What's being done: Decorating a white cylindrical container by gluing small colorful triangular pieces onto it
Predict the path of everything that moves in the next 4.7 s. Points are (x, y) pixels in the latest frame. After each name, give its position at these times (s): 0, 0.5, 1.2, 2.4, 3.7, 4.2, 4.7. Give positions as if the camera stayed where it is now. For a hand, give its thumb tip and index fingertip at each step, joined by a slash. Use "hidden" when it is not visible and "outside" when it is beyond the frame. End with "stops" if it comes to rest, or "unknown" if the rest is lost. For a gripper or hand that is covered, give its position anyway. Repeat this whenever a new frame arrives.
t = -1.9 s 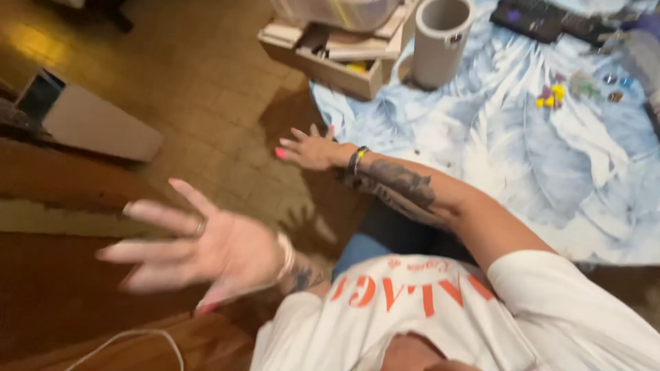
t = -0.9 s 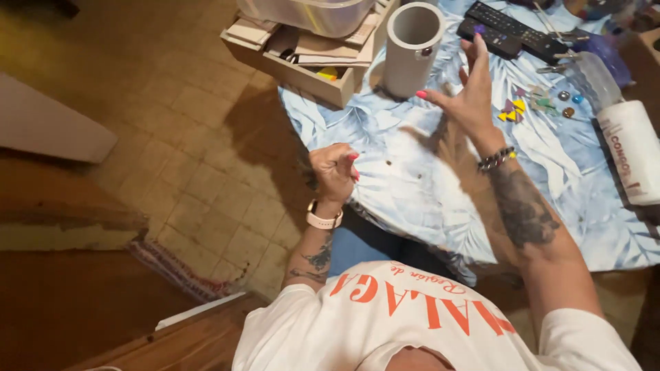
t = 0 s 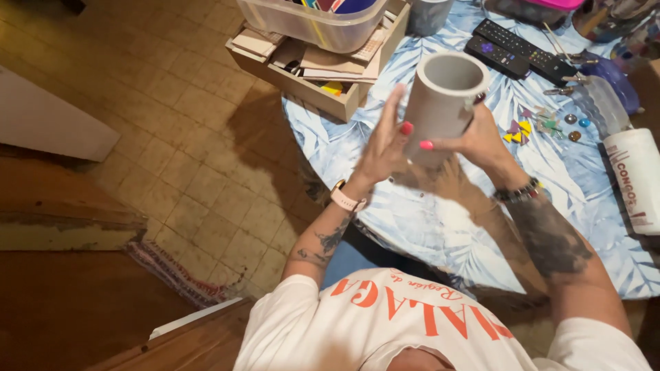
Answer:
white cylindrical container: (442, 108) (477, 159) (470, 161) (469, 155) (465, 150) stops
left hand: (409, 133)/(402, 89) (474, 171)/(463, 121) (468, 165)/(465, 128) (437, 125)/(479, 139) (455, 139)/(456, 124) (461, 140)/(460, 122) (462, 141)/(460, 123)
right hand: (417, 150)/(436, 96) (446, 187)/(474, 146) (448, 183)/(483, 150) (422, 201)/(452, 166) (458, 186)/(501, 149) (505, 168)/(503, 176) (540, 174)/(514, 169)

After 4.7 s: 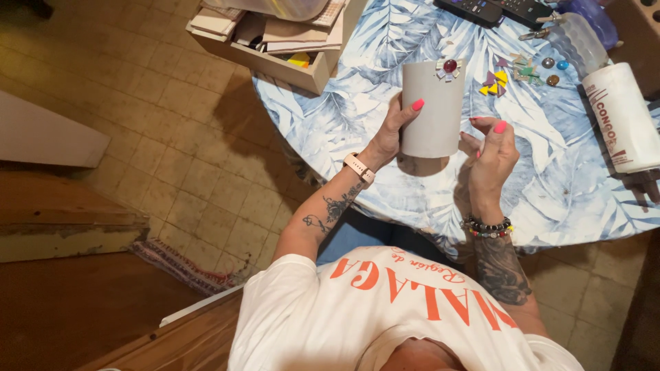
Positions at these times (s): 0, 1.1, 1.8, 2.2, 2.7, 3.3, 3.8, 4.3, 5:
right hand: (508, 122)/(484, 121) (470, 128)/(472, 153) (495, 123)/(476, 139) (488, 122)/(480, 137) (502, 123)/(478, 132) (495, 122)/(481, 138) (484, 125)/(485, 133) (480, 127)/(482, 136) (479, 127)/(479, 136)

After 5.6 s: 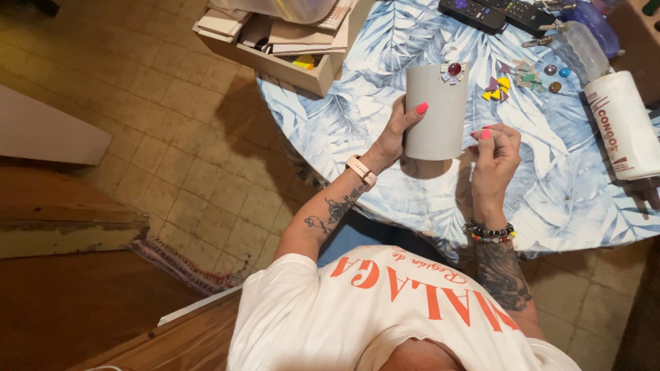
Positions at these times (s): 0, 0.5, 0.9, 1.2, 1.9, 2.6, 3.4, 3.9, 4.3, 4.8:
white cylindrical container: (435, 111) (435, 111) (434, 111) (434, 112) (436, 109) (443, 111) (443, 115) (428, 118) (420, 148) (413, 153)
left hand: (427, 103)/(429, 85) (428, 103)/(429, 86) (427, 103)/(428, 85) (427, 104)/(427, 86) (397, 94)/(420, 89) (431, 106)/(429, 87) (435, 110)/(431, 84) (416, 106)/(418, 97) (399, 141)/(398, 135) (398, 148)/(395, 133)
right hand: (486, 130)/(475, 136) (486, 132)/(476, 141) (480, 134)/(478, 143) (480, 131)/(478, 140) (414, 156)/(413, 126) (457, 142)/(468, 111) (492, 132)/(476, 151) (457, 148)/(465, 144) (478, 82)/(499, 51) (452, 155)/(462, 124)

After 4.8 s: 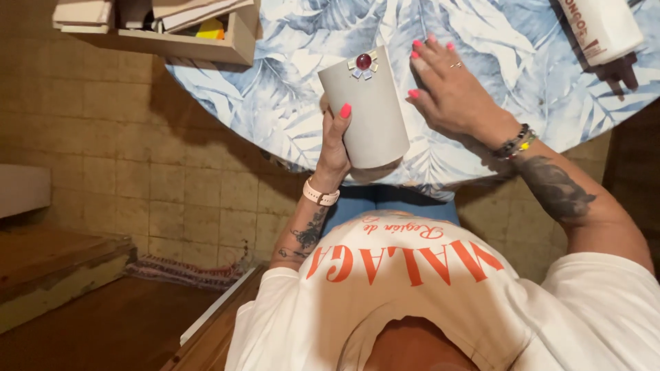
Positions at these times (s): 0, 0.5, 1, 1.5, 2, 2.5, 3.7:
white cylindrical container: (365, 109) (372, 113) (381, 117) (375, 119) (374, 118) (343, 64) (337, 81)
white glue bottle: (600, 21) (592, 3) outside outside outside (587, 32) (587, 32)
left hand: (347, 109)/(340, 89) (359, 114)/(347, 88) (371, 123)/(359, 90) (365, 124)/(355, 90) (366, 119)/(360, 89) (359, 69)/(313, 6) (411, 180)/(405, 149)
right hand: (409, 94)/(412, 55) (554, 7)/outside (558, 21)/outside (559, 18)/outside (553, 21)/outside (489, 48)/(491, 42) (418, 108)/(416, 103)

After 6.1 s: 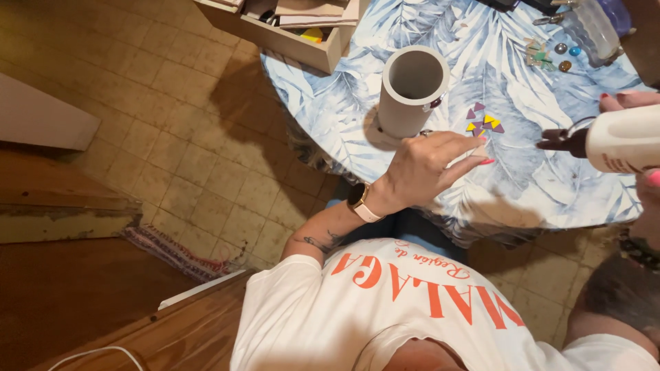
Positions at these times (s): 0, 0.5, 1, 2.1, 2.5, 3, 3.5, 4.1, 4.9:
white glue bottle: (624, 140) (613, 134) (615, 132) (605, 126) (600, 123) (605, 125) (619, 128) stops
yellow triangle piece: (480, 150) (483, 136) (478, 141) (477, 144) (478, 144) (477, 140) (479, 145) stops
left hand: (484, 161)/(482, 141) (483, 142)/(481, 124) (470, 142)/(482, 127) (476, 152)/(481, 132) (475, 150)/(479, 131) (478, 150)/(478, 133) (473, 148)/(482, 132) (478, 150)/(483, 134) (480, 152)/(484, 139)
right hand: (652, 176)/(629, 97) (621, 181)/(656, 88) (601, 174)/(643, 98) (611, 168)/(631, 102) (590, 173)/(632, 89) (599, 172)/(648, 88) (593, 159)/(642, 96) (586, 166)/(642, 105) (588, 172)/(616, 104)

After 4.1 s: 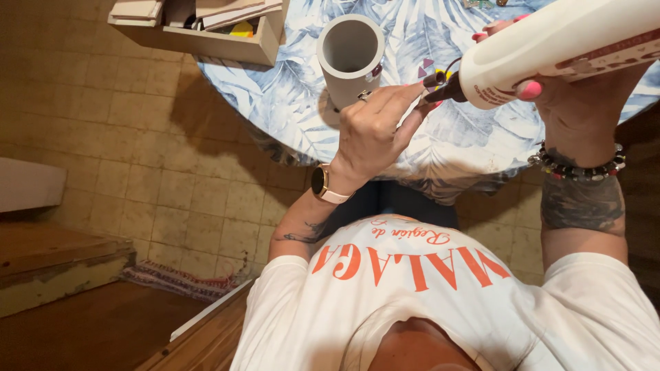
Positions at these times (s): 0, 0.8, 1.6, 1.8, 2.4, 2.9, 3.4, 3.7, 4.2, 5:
white cylindrical container: (351, 63) (351, 63) (351, 63) (351, 63) (351, 63) (351, 63) (351, 57) (346, 61) (356, 85) (363, 101)
white glue bottle: (559, 47) (560, 50) (558, 37) (558, 34) (556, 36) (556, 36) (556, 36) (556, 36) (556, 36) hidden
yellow triangle piece: (422, 98) (424, 98) (411, 102) (408, 103) (411, 105) (474, 87) (478, 99) (486, 102) (395, 115) (318, 121)
left hand: (421, 103)/(421, 85) (423, 104)/(423, 90) (421, 126)/(446, 120) (399, 103)/(431, 97) (402, 104)/(427, 93) (396, 145)/(402, 150) (414, 76)/(350, 69) (378, 37)/(345, 67) (309, 76)/(328, 80) (311, 93)/(336, 99)
right hand: (522, 92)/(561, 15) (525, 97)/(538, 20) unknown

